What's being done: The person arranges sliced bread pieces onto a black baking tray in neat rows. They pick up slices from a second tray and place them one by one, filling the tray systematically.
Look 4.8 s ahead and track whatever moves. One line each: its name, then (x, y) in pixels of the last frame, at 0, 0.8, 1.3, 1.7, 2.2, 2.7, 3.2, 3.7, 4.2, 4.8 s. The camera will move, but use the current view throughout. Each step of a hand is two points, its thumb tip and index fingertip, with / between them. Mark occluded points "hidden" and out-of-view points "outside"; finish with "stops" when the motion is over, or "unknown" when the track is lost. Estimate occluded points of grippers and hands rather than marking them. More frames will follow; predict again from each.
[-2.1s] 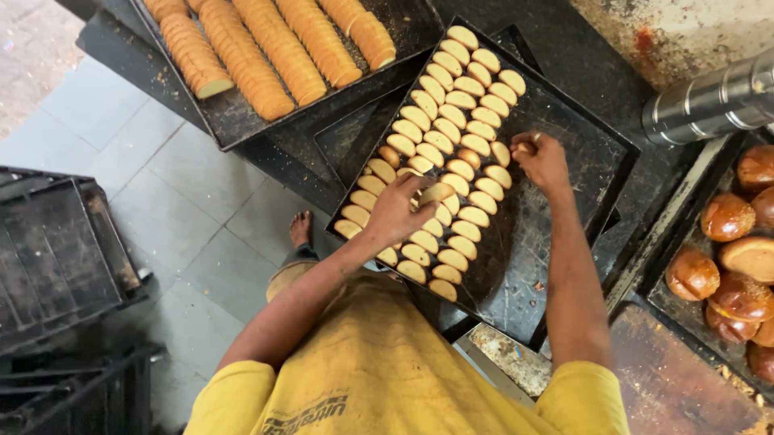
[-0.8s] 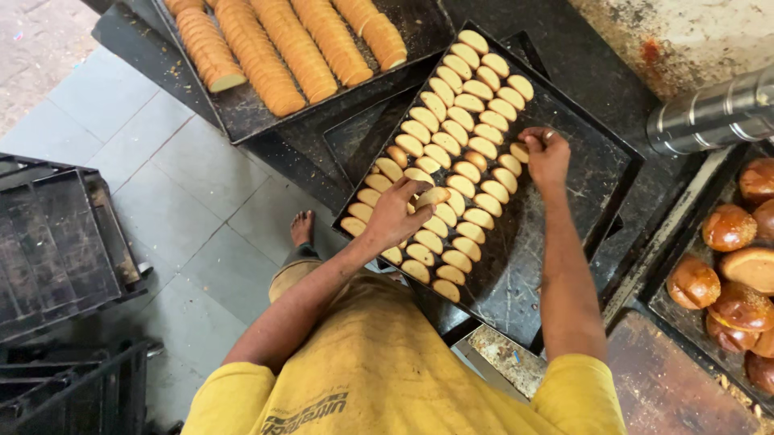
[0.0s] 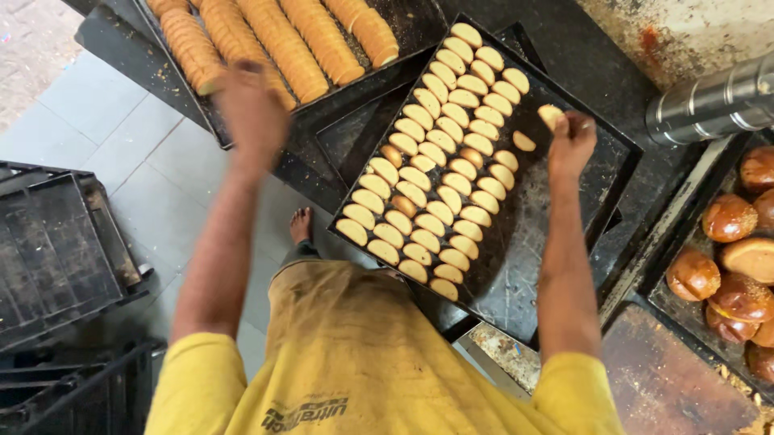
thin stack of bread slices: (553, 118) (524, 143) (519, 145) (519, 145) (519, 145) (519, 145) (519, 145) (519, 145) hidden hidden
stack of bread slices: (206, 75) (216, 85) (212, 86) (370, 187) (537, 119) (543, 108) (538, 114) (560, 113) (487, 303) (469, 299)
left hand: (279, 101)/(270, 78) (225, 106)/(205, 71) (226, 107)/(203, 66) (384, 206)/(367, 153) (383, 210)/(365, 182) (385, 209)/(365, 185) (384, 209)/(368, 189) (387, 207)/(372, 189) (471, 182)/(492, 174) (474, 208)/(483, 200)
right hand: (553, 120)/(557, 117) (517, 167)/(533, 153) (416, 201)/(427, 183) (377, 209)/(386, 170) (529, 128)/(546, 115) (533, 115)/(545, 103) (534, 120)/(541, 104) (556, 115)/(570, 100) (483, 316)/(482, 292) (466, 295)/(466, 290)

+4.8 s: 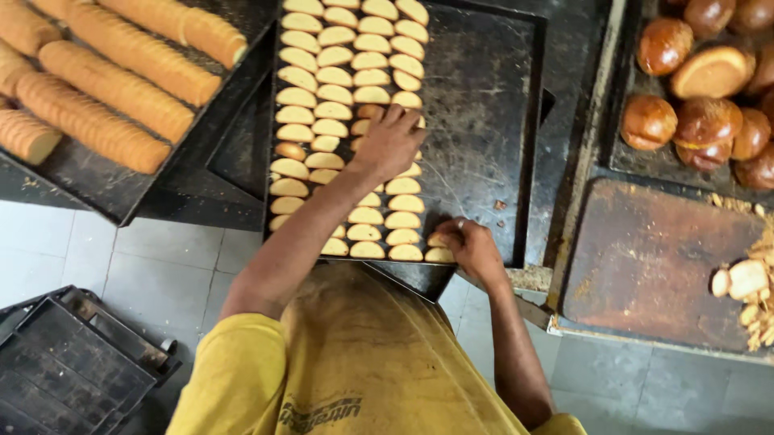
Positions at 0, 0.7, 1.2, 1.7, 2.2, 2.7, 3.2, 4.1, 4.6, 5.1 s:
stack of bread slices: (443, 240) (398, 253) (398, 253) hidden hidden hidden hidden hidden hidden hidden
stack of bread slices: (24, 135) outside outside (380, 238) (448, 202) (450, 193) (464, 178) (450, 148) (440, 148) (388, 150)
long stack of bread slices: (127, 145) (127, 145) (127, 145) (127, 145) (127, 145) (127, 145) (127, 145) (127, 145) (127, 145) (91, 146)
left hand: (412, 147)/(418, 135) (48, 161)/outside (61, 171)/outside (255, 298)/(246, 243) (363, 258)/(362, 235) (368, 280)/(366, 263) (402, 272)/(398, 266) (427, 256)/(430, 233) (145, 179)/(98, 160) (152, 167)/(125, 133)
right hand: (446, 234)/(444, 229) (362, 212)/(370, 188) (261, 240)/(262, 205) (380, 251)/(379, 224) (445, 212)/(442, 190) (454, 205)/(443, 181) (457, 191)/(454, 165) (458, 153)/(452, 136) (430, 175)/(438, 151) (261, 234)/(256, 212)

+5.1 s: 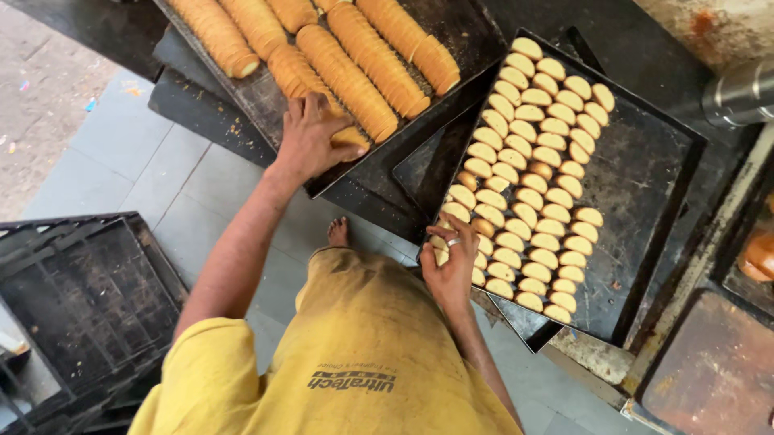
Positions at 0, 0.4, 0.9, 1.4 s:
long stack of bread slices: (340, 130) (316, 144) (323, 148) (371, 205)
left hand: (360, 159)/(351, 124) (313, 176)/(321, 129) (318, 178)/(311, 112) (376, 225)/(374, 150)
right hand: (430, 247)/(434, 228) (422, 244)/(427, 231) (415, 240)/(420, 227) (382, 222)/(383, 187)

